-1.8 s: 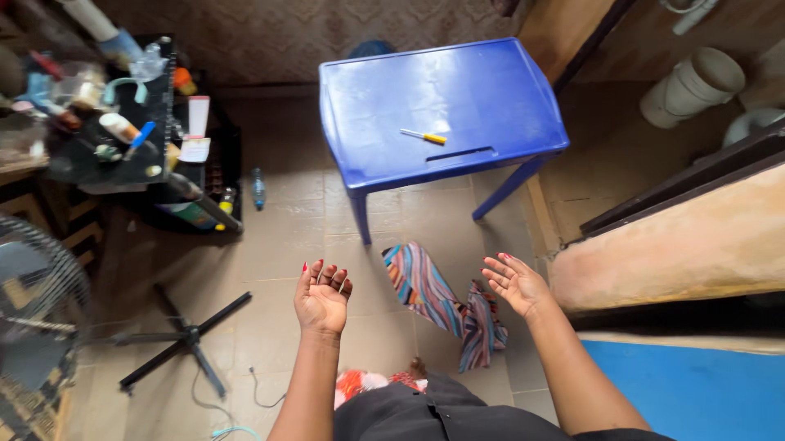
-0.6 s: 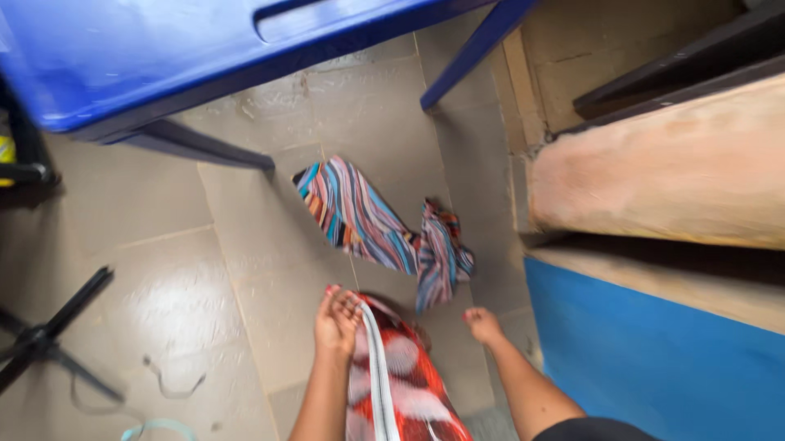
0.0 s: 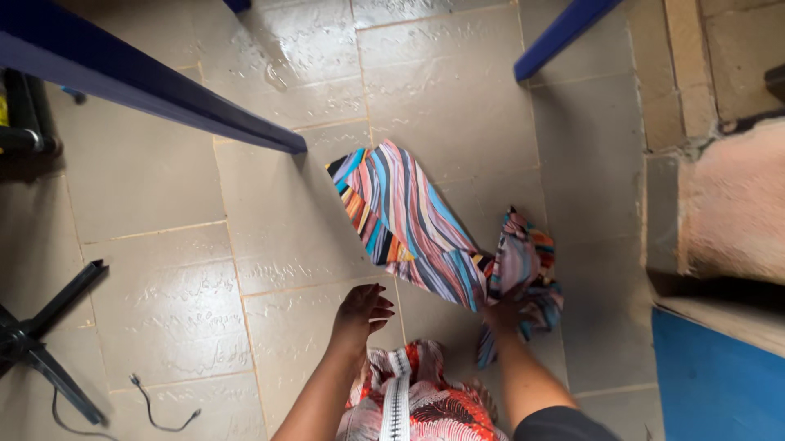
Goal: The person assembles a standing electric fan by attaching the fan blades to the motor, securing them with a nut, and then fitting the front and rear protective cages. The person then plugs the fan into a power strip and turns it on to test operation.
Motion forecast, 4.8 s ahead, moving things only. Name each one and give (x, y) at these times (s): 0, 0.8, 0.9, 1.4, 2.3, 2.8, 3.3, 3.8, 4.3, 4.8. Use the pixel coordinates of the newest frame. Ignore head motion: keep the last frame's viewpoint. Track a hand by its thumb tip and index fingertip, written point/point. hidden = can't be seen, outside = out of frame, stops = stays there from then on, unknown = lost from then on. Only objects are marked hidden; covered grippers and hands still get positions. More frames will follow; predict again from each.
multicolored striped cloth: (444, 245) (413, 355) (394, 413) outside hidden hidden hidden hidden hidden hidden
left hand: (377, 293)/(383, 294) (303, 374)/(324, 327) outside/(355, 389) unknown
right hand: (472, 290)/(526, 284) (485, 413)/(456, 395) outside unknown

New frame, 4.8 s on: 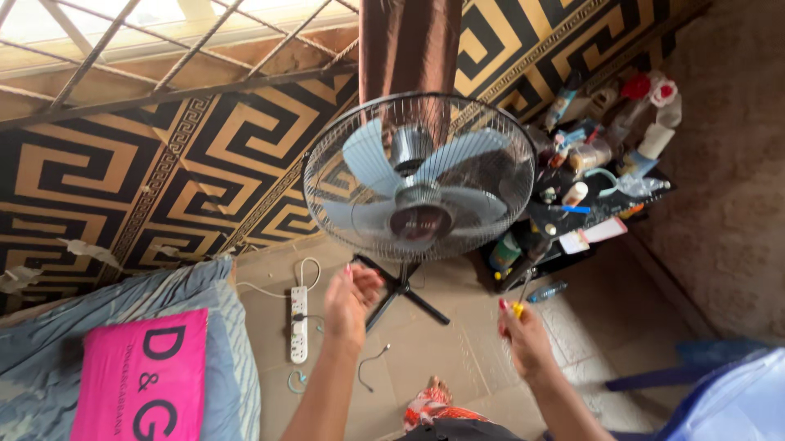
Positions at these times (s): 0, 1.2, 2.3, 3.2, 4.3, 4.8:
yellow-handled screwdriver: (520, 303) (547, 143) (471, 101) (461, 83) (567, 219) (562, 296)
standing fan with blue blades: (420, 198) (442, 193) (424, 176) (421, 163) (435, 198) (418, 207)
left hand: (344, 271)/(355, 270) (371, 128)/(370, 120) (370, 130)/(370, 121) (369, 130)/(369, 120) (320, 186)/(342, 182) (282, 218)/(299, 215)
right hand: (507, 306)/(502, 309) (541, 135)/(541, 128) (468, 118)/(455, 104) (448, 99)/(456, 109) (568, 211)/(565, 199) (560, 279)/(555, 275)

